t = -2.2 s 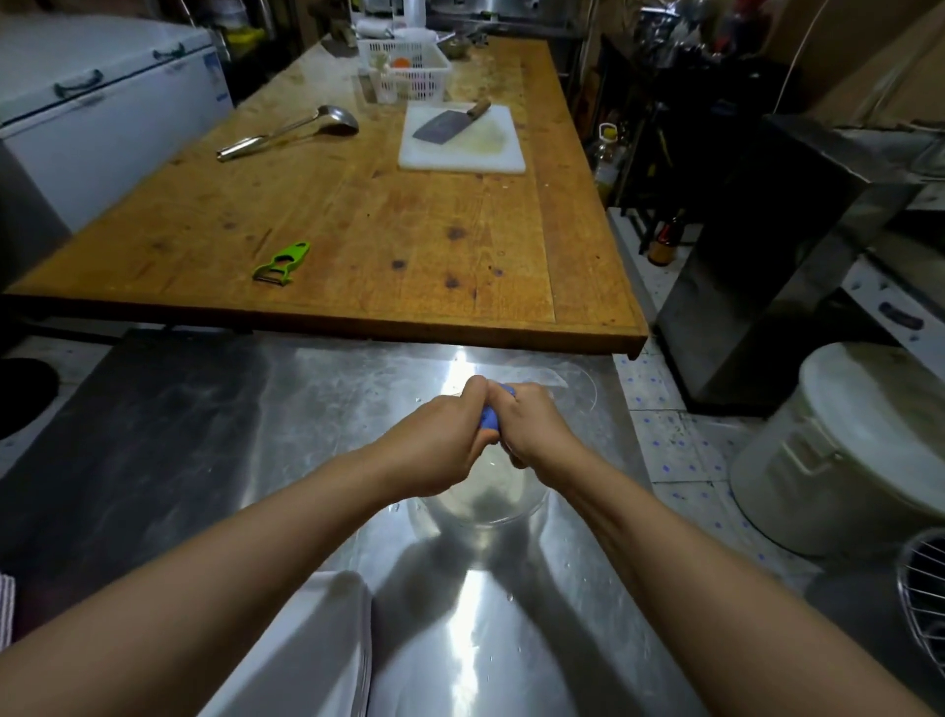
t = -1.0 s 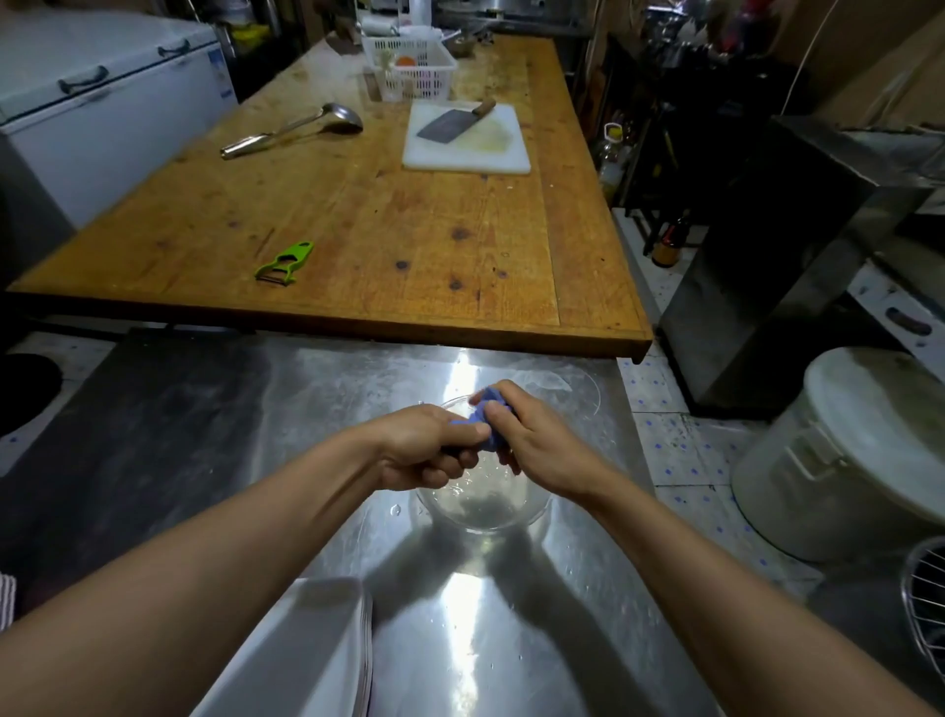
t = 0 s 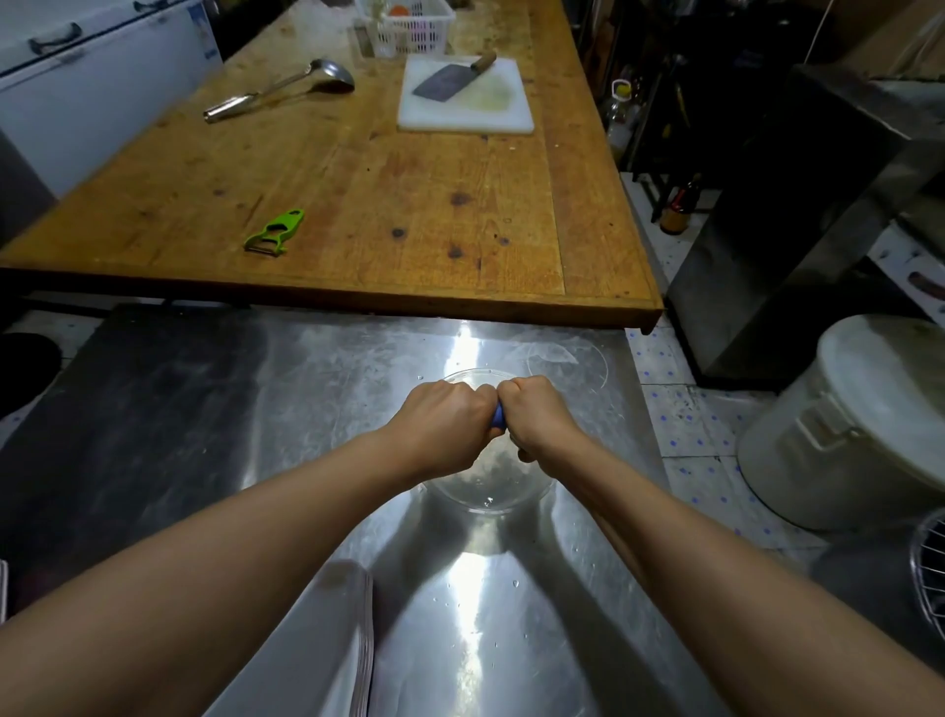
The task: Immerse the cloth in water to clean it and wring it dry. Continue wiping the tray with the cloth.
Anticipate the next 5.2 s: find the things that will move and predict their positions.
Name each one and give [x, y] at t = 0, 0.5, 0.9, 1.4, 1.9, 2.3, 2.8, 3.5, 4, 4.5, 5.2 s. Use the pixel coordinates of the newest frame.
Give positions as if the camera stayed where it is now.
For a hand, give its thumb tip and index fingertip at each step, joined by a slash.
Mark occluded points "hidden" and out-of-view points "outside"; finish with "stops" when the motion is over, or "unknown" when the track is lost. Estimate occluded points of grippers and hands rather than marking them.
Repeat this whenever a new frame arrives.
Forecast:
blue cloth: [498, 415] [486, 388] [469, 412] [509, 444] [548, 583] outside outside [282, 677] [84, 703] [129, 610] [264, 714]
left hand: [507, 413]/[483, 397] [478, 410]/[453, 409] [476, 426]/[454, 425] [506, 455]/[500, 417] [508, 603]/[551, 523] outside outside outside/[72, 675] outside/[75, 695] outside/[56, 689] outside/[53, 699]
right hand: [509, 394]/[499, 415] [511, 355]/[498, 368] [483, 398]/[473, 413] [511, 416]/[527, 385] [601, 495]/[589, 478] outside [353, 715]/[335, 679] outside/[297, 707] outside [129, 657]/[159, 617] outside/[255, 708]

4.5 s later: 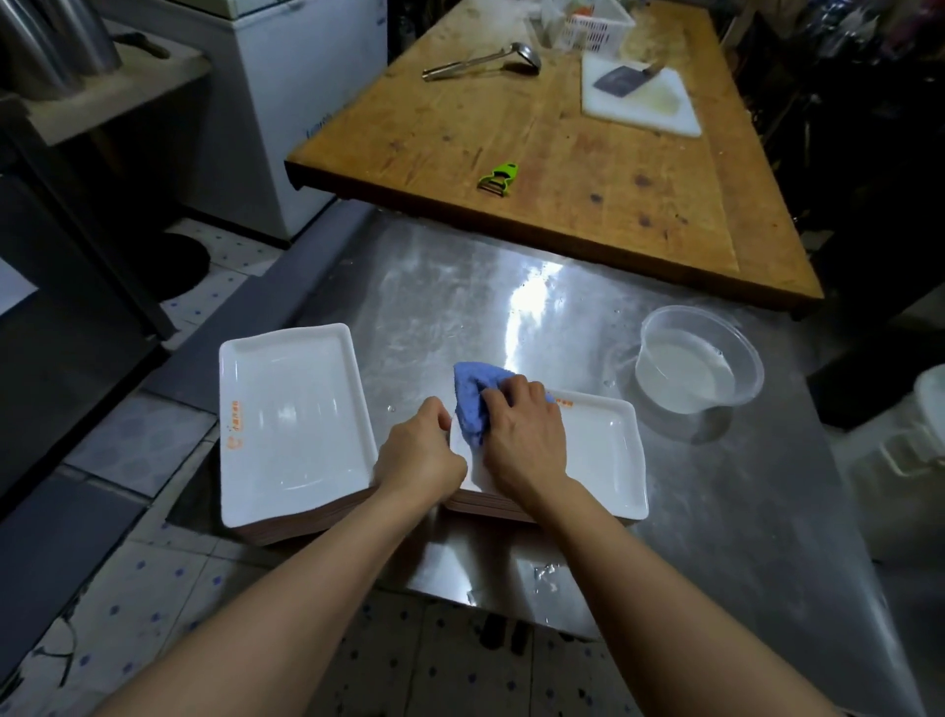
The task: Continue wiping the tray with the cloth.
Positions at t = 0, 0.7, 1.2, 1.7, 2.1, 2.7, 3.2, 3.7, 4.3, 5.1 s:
blue cloth: [481, 396] [588, 472] [539, 462] [610, 441] [607, 472] [717, 512] [712, 512] [783, 373] [694, 286] [866, 436]
white rectangular tray with red underside: [554, 448] [554, 448] [554, 448] [554, 448] [554, 448] [541, 447] [543, 436] [563, 405] [548, 468] [670, 294]
left hand: [445, 458]/[446, 428] [440, 457]/[443, 435] [441, 456]/[444, 437] [455, 458]/[455, 414] [552, 488]/[533, 490] [536, 494]/[537, 494] [530, 474]/[536, 477] [511, 387]/[520, 406] [460, 414]/[468, 453] [593, 291]/[612, 285]
right hand: [486, 423]/[494, 407] [572, 492]/[570, 473] [523, 501]/[513, 468] [608, 469]/[605, 458] [638, 499]/[613, 484] [750, 537]/[725, 520] [752, 542]/[727, 523] [790, 429]/[780, 391] [591, 250]/[589, 168] [850, 427]/[906, 338]

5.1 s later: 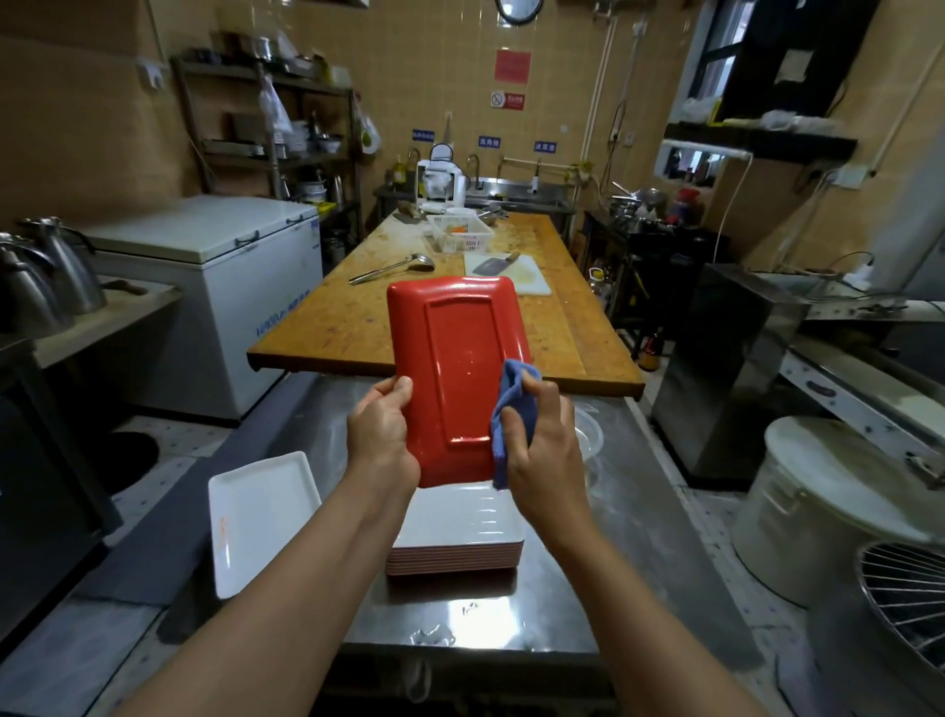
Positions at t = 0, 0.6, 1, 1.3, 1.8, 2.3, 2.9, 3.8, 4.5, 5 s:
blue cloth: [514, 409] [592, 422] [579, 383] [548, 380] [527, 406] [518, 376] [494, 448] [412, 494] [436, 513] [472, 510]
white rectangular tray with red underside: [461, 378] [490, 400] [480, 397] [476, 382] [508, 387] [467, 413] [393, 433] [265, 505] [275, 518] [267, 516]
left hand: [410, 377]/[413, 373] [430, 318]/[398, 310] [440, 353]/[441, 342] [435, 349]/[432, 347] [452, 339]/[459, 349] [409, 369]/[422, 363] [319, 407]/[340, 408] [290, 530]/[293, 518] [319, 572]/[305, 538] [342, 526]/[318, 511]
right hand: [505, 407]/[514, 373] [579, 413]/[573, 373] [562, 370]/[545, 341] [557, 381]/[544, 345] [485, 420]/[478, 373] [491, 368]/[487, 334] [504, 425]/[479, 429] [417, 456]/[399, 461] [445, 475]/[430, 472] [480, 478]/[486, 477]

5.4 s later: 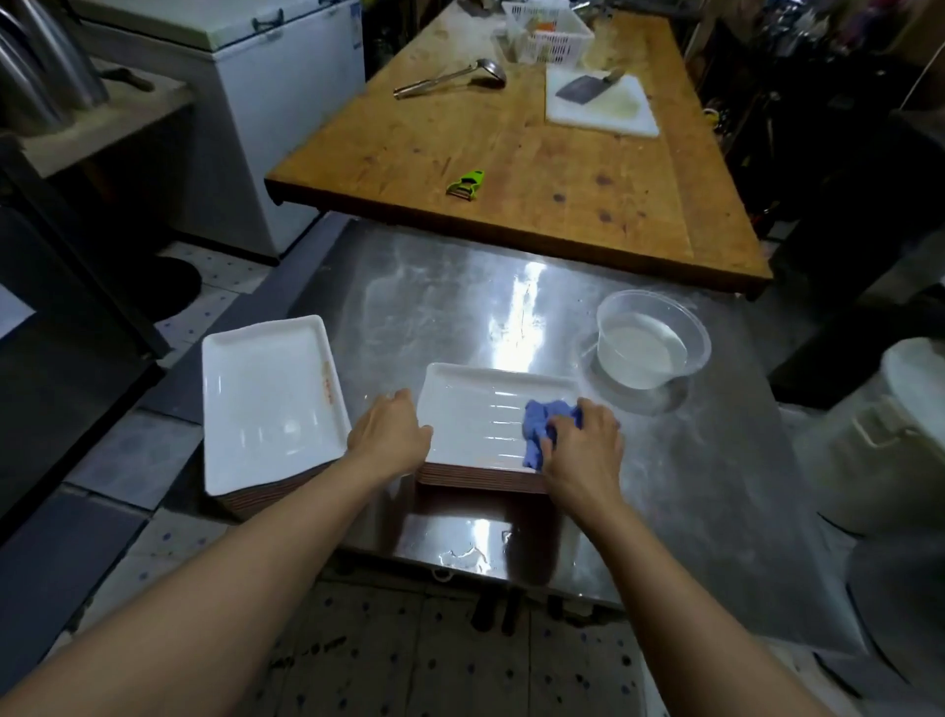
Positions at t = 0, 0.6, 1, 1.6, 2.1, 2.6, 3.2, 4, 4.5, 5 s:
blue cloth: [548, 427] [509, 395] [447, 396] [479, 443] [541, 409] [523, 442] [612, 444] [648, 462] [694, 298] [621, 207]
white rectangular tray with red underside: [499, 418] [499, 418] [499, 418] [499, 418] [499, 418] [499, 418] [499, 418] [508, 410] [568, 394] [577, 410]
left hand: [425, 422]/[410, 403] [417, 429]/[430, 398] [419, 429]/[426, 410] [425, 431]/[433, 399] [421, 434]/[431, 394] [420, 435]/[427, 396] [453, 434]/[434, 400] [517, 431]/[511, 427] [521, 354]/[534, 371] [508, 331]/[530, 344]
right hand: [547, 429]/[552, 417] [509, 395]/[506, 382] [448, 408]/[439, 386] [480, 472]/[457, 446] [550, 434]/[540, 405] [522, 470]/[502, 443] [644, 467]/[612, 434] [664, 473]/[638, 460] [695, 327]/[692, 280] [594, 233]/[607, 205]

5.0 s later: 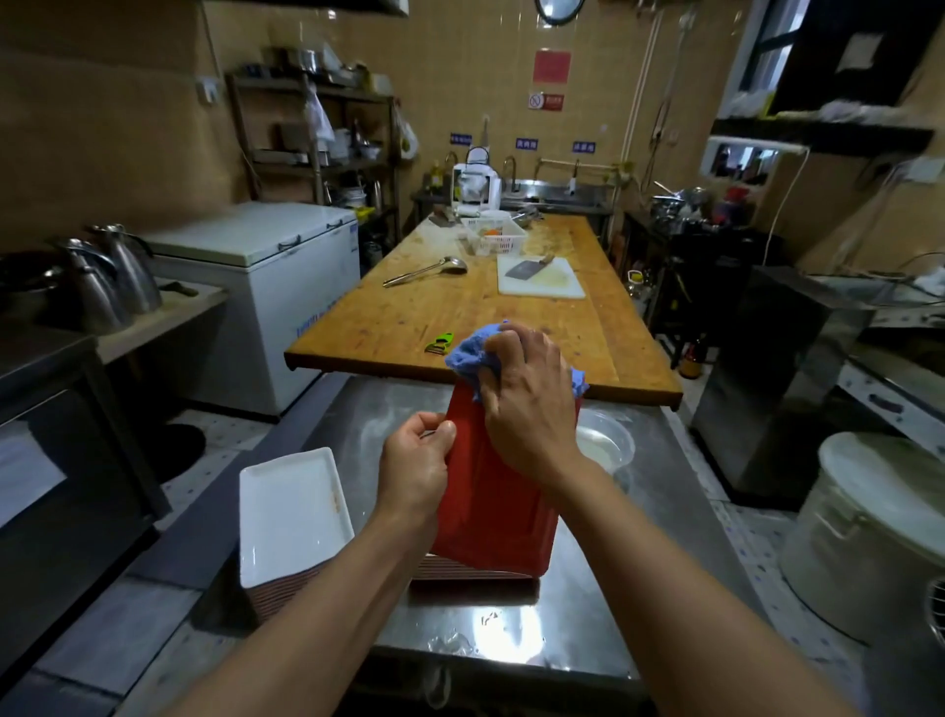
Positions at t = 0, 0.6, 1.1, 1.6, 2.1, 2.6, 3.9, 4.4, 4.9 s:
blue cloth: [495, 356] [536, 388] [595, 426] [613, 407] [583, 393] [531, 412] [439, 458] [422, 489] [430, 503]
white rectangular tray with red underside: [502, 473] [491, 402] [515, 384] [500, 407] [505, 403] [514, 391] [302, 441] [285, 501] [293, 516]
left hand: [450, 423]/[460, 426] [435, 387]/[439, 389] [476, 382]/[480, 377] [463, 330]/[463, 350] [457, 357]/[460, 362] [451, 352]/[467, 360] [270, 429]/[280, 422] [290, 550]/[292, 546] [292, 562]/[304, 551]
right hand: [483, 369]/[490, 356] [526, 391]/[542, 384] [583, 424]/[606, 403] [608, 404]/[599, 373] [583, 419]/[570, 387] [479, 453]/[486, 394] [447, 430]/[434, 431] [428, 463]/[415, 458] [434, 477]/[424, 473]

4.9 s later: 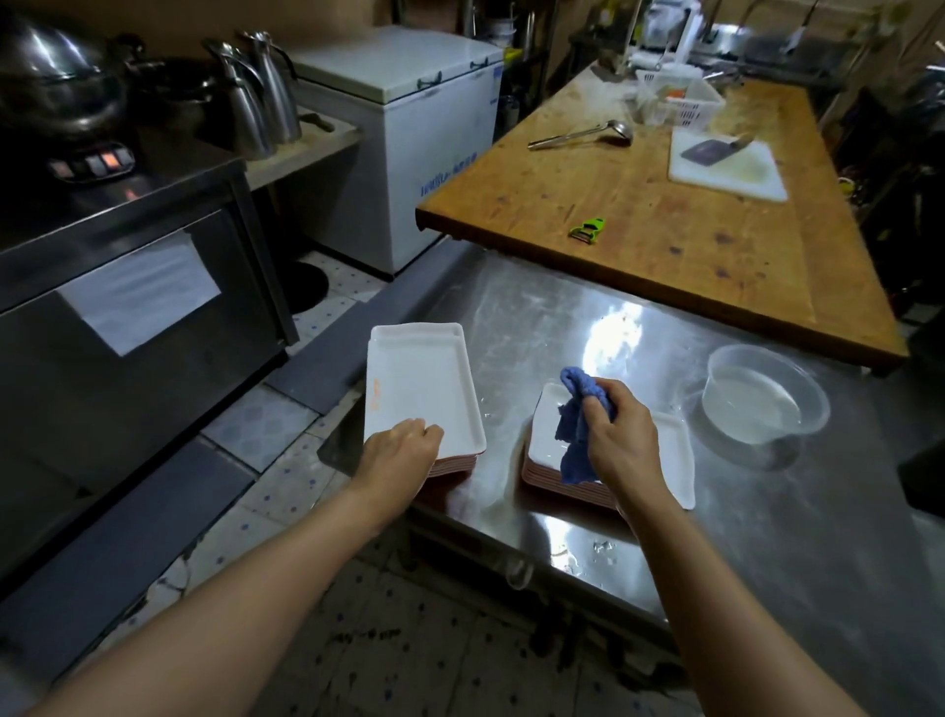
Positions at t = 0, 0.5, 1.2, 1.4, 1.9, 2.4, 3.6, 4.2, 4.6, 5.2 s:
blue cloth: [579, 421] [598, 428] [665, 443] [665, 453] [649, 421] [574, 404] [658, 427] [666, 472] [708, 501] [759, 542]
left hand: [419, 438]/[430, 429] [463, 438]/[430, 416] [530, 440]/[524, 420] [528, 440]/[528, 417] [531, 440]/[531, 415] [535, 442]/[532, 417] [523, 449]/[531, 421] [526, 447]/[528, 418] [552, 444]/[543, 407] [617, 479]/[616, 479]
right hand: [592, 394]/[578, 385] [612, 403]/[598, 395] [650, 454]/[655, 436] [664, 463]/[663, 449] [626, 422]/[628, 404] [564, 413]/[554, 407] [655, 450]/[644, 427] [656, 494]/[628, 470] [734, 519]/[713, 494] [790, 539]/[757, 511]

